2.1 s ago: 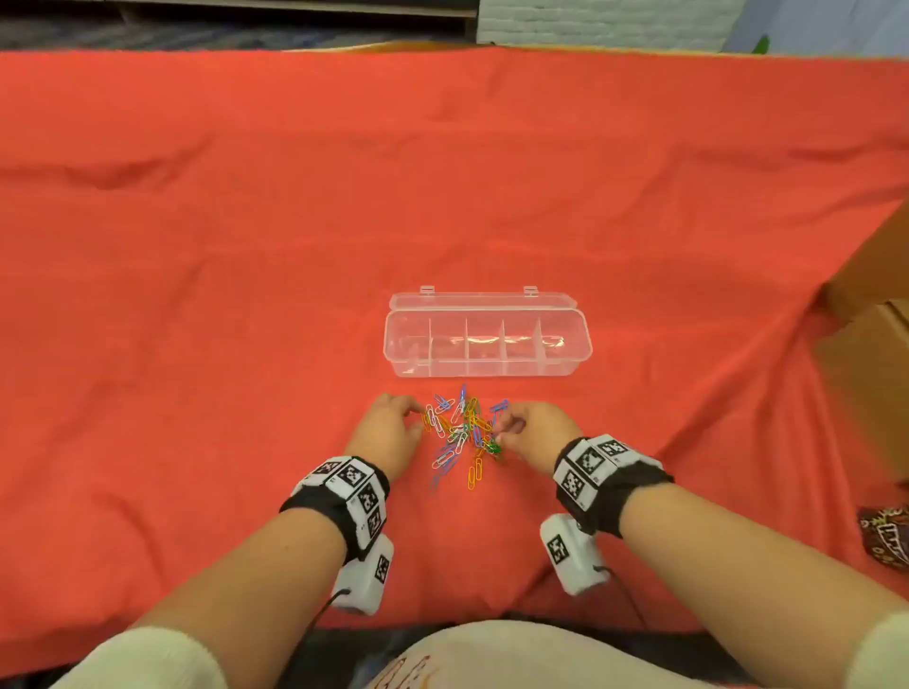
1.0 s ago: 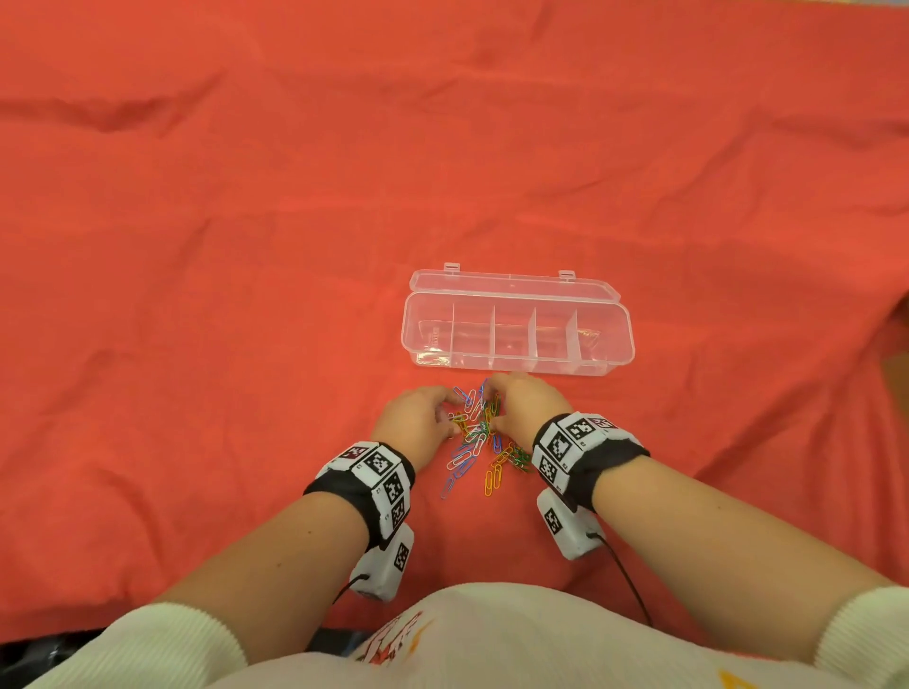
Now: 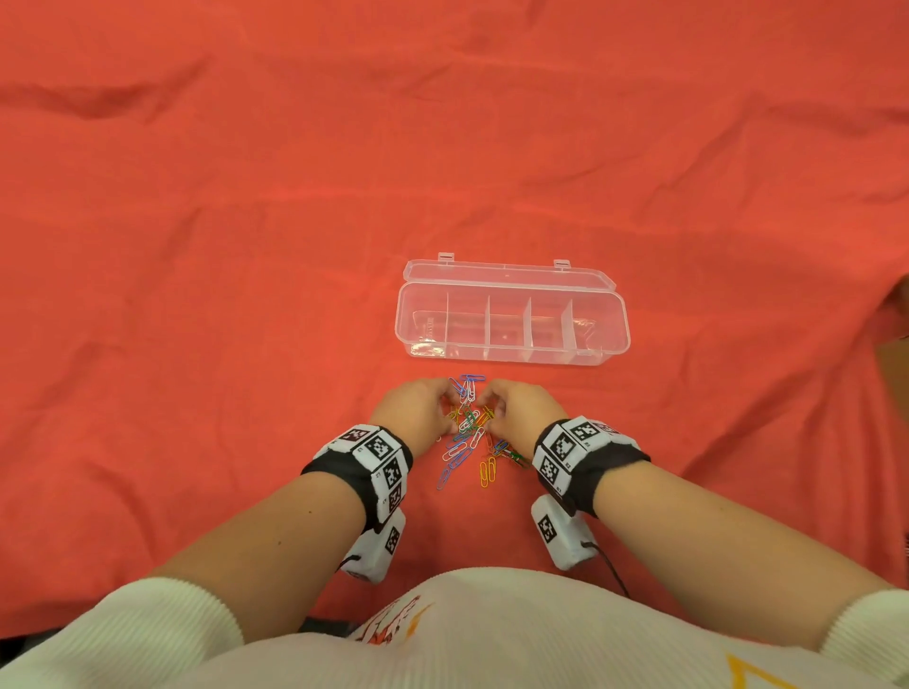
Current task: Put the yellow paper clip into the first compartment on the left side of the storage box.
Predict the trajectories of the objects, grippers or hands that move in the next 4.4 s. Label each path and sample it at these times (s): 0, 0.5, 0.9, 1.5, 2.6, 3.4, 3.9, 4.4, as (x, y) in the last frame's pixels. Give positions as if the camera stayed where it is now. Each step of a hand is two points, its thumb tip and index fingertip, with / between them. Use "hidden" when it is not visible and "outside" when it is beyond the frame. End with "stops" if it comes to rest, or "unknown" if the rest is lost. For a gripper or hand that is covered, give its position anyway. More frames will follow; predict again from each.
yellow paper clip: (484, 418) (492, 428) (476, 419) (435, 307) (416, 332) (416, 332) (416, 332) hidden
yellow paper clip: hidden hidden (442, 423) (442, 419) hidden (448, 430) (449, 413) (421, 306)
yellow paper clip: hidden hidden hidden hidden hidden (499, 409) (469, 349) (434, 321)
left hand: (457, 427)/(456, 403) (454, 427)/(443, 418) (424, 421)/(425, 409) (437, 411)/(438, 404) (438, 434)/(436, 432) (442, 435)/(443, 427) (442, 420)/(439, 415) (421, 311)/(417, 312)
right hand: (485, 423)/(477, 408) (496, 433)/(505, 432) (483, 422)/(488, 421) (434, 321)/(435, 319) (523, 439)/(520, 440) (507, 413)/(500, 404) (470, 353)/(471, 352) (441, 326)/(442, 330)

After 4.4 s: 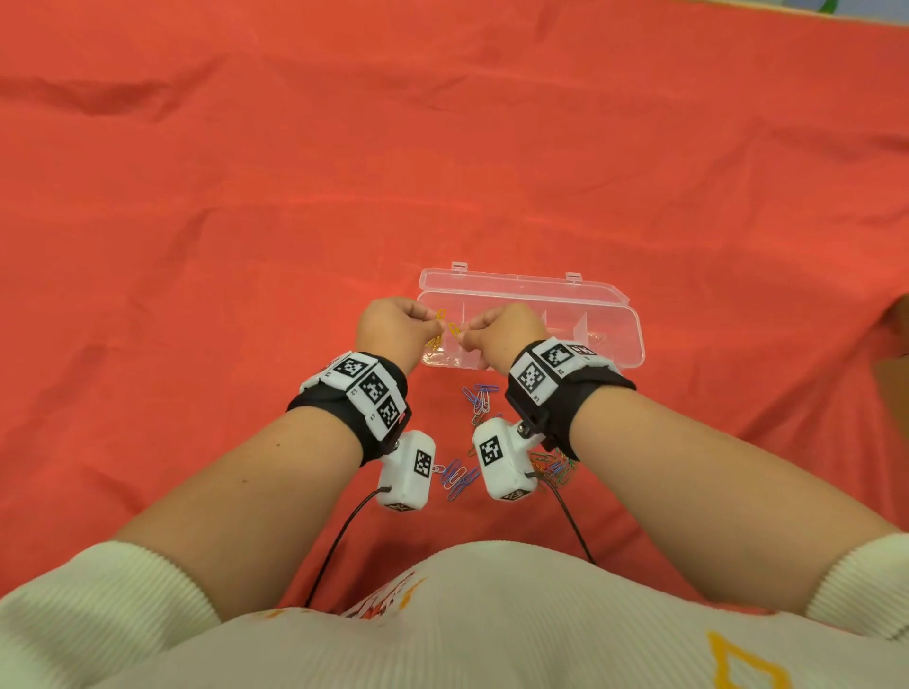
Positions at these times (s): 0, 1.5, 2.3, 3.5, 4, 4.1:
bunch of yellow paper clips: (501, 483) (501, 483) (507, 476) (527, 437) (514, 430) (507, 422)
left hand: (441, 321)/(437, 321) (507, 489)/(496, 477) (512, 484)/(510, 466) (525, 443)/(522, 441) (513, 433)/(516, 433) (504, 423)/(507, 423)
right hand: (461, 336)/(463, 340) (530, 465)/(537, 461) (572, 474)/(573, 465) (544, 453)/(524, 418) (526, 443)/(500, 410) (523, 439)/(499, 403)

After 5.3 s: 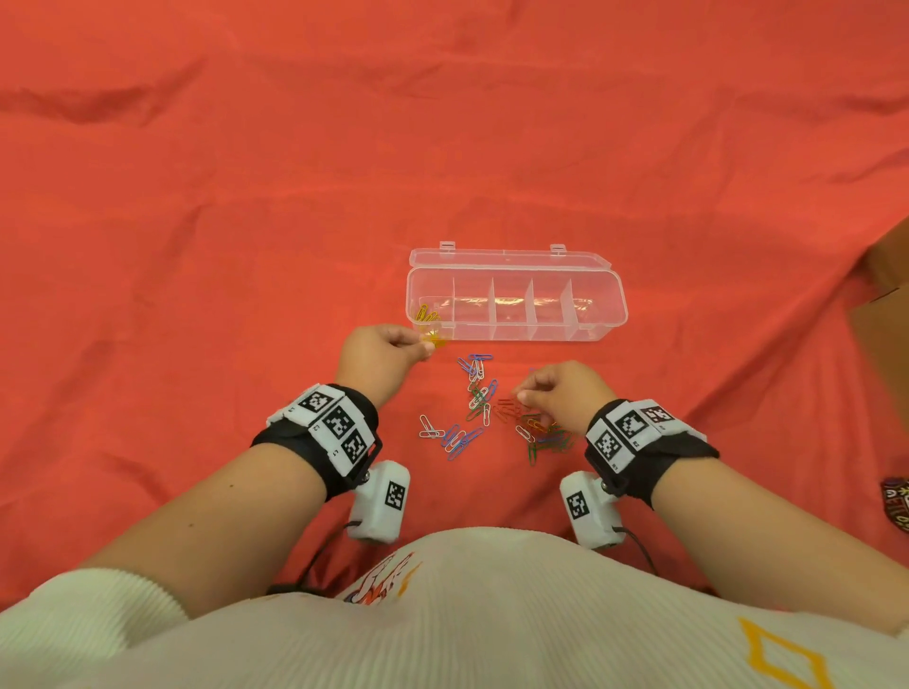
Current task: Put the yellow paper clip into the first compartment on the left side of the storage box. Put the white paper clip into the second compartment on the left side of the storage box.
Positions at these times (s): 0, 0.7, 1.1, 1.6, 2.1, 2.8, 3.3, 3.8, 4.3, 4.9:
bunch of yellow paper clips: (435, 340) (440, 309) (440, 309) (440, 309) (440, 309) hidden hidden hidden hidden hidden
yellow paper clip: hidden (538, 426) (538, 426) (539, 428) (477, 343) (427, 303) hidden hidden hidden hidden
yellow paper clip: hidden (553, 420) (559, 423) (580, 414) (504, 347) (443, 304) hidden hidden hidden hidden
white paper clip: hidden hidden hidden hidden hidden (475, 366) (476, 372) (478, 365) (490, 383) (501, 388)
left hand: (432, 343)/(429, 343) (428, 293)/(437, 275) (531, 420)/(531, 419) (531, 428)/(530, 425) (472, 344)/(470, 340) (424, 308)/(427, 293) (444, 445)/(435, 417) (432, 427)/(429, 421) (431, 434)/(435, 428) (421, 443)/(430, 438)
right hand: (518, 394)/(512, 397) (559, 428)/(562, 414) (564, 426)/(569, 423) (593, 417)/(574, 412) (510, 348)/(507, 347) (484, 313)/(472, 307) (473, 363)/(492, 374) (480, 372)/(485, 379) (495, 381)/(499, 378) (511, 374)/(501, 369)

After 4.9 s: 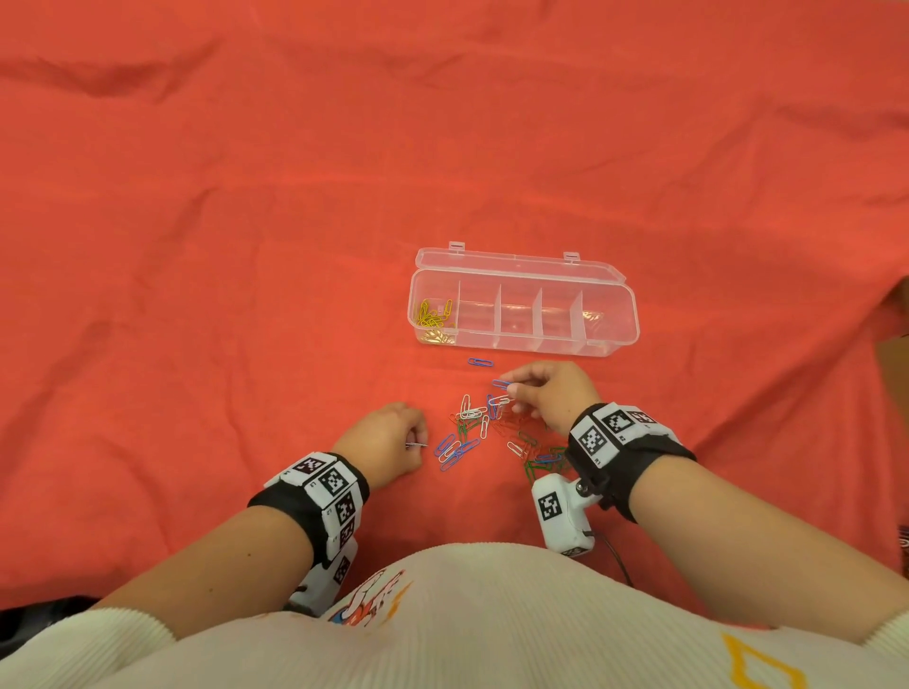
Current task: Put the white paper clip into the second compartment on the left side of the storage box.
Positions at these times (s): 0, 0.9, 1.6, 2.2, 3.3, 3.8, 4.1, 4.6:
bunch of white paper clips: (416, 445) (445, 363) (477, 327) stops
white paper clip: (500, 401) (509, 394) (476, 305) stops
blue paper clip: (501, 384) hidden (521, 385) stops
white paper clip: hidden hidden hidden (473, 412) (466, 421) (455, 432) (451, 431) (465, 379)
bunch of white paper clips: hidden hidden hidden (485, 423) (487, 428) (512, 448) (516, 456) (505, 392)
white paper clip: hidden hidden hidden hidden hidden hidden (454, 443) (479, 393)
left hand: (413, 452)/(423, 447) (443, 366)/(451, 355) (474, 287)/(483, 287) (471, 400)/(465, 391) (461, 427)/(465, 426) (449, 435)/(453, 432) (451, 433)/(457, 428) (465, 379)/(474, 371)
right hand: (512, 388)/(502, 381) (501, 401)/(506, 398) (501, 297)/(494, 295) (486, 416)/(489, 405) (490, 431)/(496, 425) (514, 454)/(516, 444) (521, 458)/(524, 461) (507, 396)/(512, 395)

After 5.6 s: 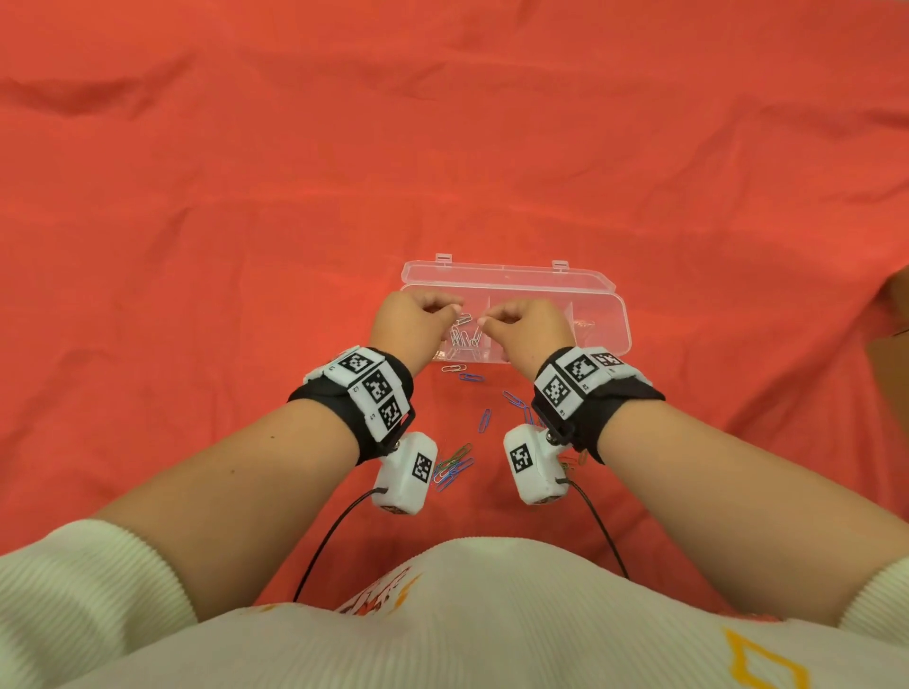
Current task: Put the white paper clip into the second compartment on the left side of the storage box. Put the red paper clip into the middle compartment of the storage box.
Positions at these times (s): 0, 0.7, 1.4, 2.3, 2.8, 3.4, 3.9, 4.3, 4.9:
white paper clip: (453, 368) (459, 392) (499, 464) (486, 330) hidden hidden hidden hidden hidden
white paper clip: (440, 476) (445, 472) (449, 468) (462, 325) hidden hidden hidden hidden hidden
bunch of red paper clips: hidden hidden hidden hidden hidden hidden (557, 461) (539, 442) (522, 444)
red paper clip: hidden hidden hidden hidden hidden hidden (482, 467) (453, 434) (435, 445)
left hand: (455, 305)/(463, 300) (448, 483)/(444, 469) (447, 480)/(444, 476) (453, 329)/(451, 329) (487, 381)/(495, 378) (542, 494)/(539, 470) (488, 453)/(494, 451) (451, 435)/(460, 431) (436, 453)/(437, 434)
right hand: (479, 315)/(478, 322) (473, 391)/(462, 383) (505, 466)/(503, 460) (489, 341)/(491, 336) (532, 370)/(527, 365) (567, 490)/(566, 462) (562, 463)/(562, 463) (551, 452)/(545, 454) (527, 456)/(528, 441)

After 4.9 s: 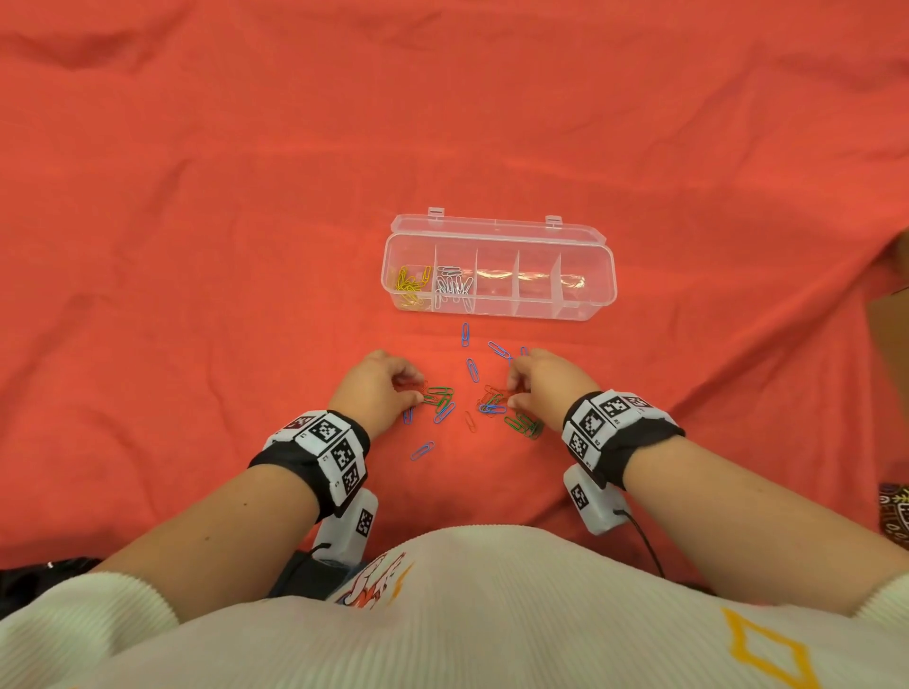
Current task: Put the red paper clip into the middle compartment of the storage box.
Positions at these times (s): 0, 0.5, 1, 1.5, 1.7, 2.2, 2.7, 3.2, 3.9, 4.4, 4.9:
bunch of red paper clips: (507, 393) (513, 400) (508, 364) (499, 293) (501, 280) (504, 280) (495, 288) stops
red paper clip: (422, 392) (431, 394) (420, 379) (432, 393) (429, 393) (496, 278) (493, 288) stops
left hand: (420, 396)/(422, 380) (416, 401)/(427, 395) (413, 383)/(422, 374) (423, 394)/(426, 391) (422, 395)/(425, 388) (486, 284)/(493, 274) (485, 268)/(494, 265) (447, 381)/(452, 374) (483, 423)/(481, 410) (461, 401)/(458, 401) (457, 396)/(451, 398)
right hand: (510, 402)/(512, 389) (518, 405)/(521, 401) (513, 366)/(510, 364) (501, 299)/(506, 293) (508, 284)/(502, 282) (509, 277)/(513, 277) (518, 284)/(507, 277) (527, 388)/(526, 384) (525, 406)/(531, 396) (528, 395)/(524, 390) (493, 418)/(493, 414)

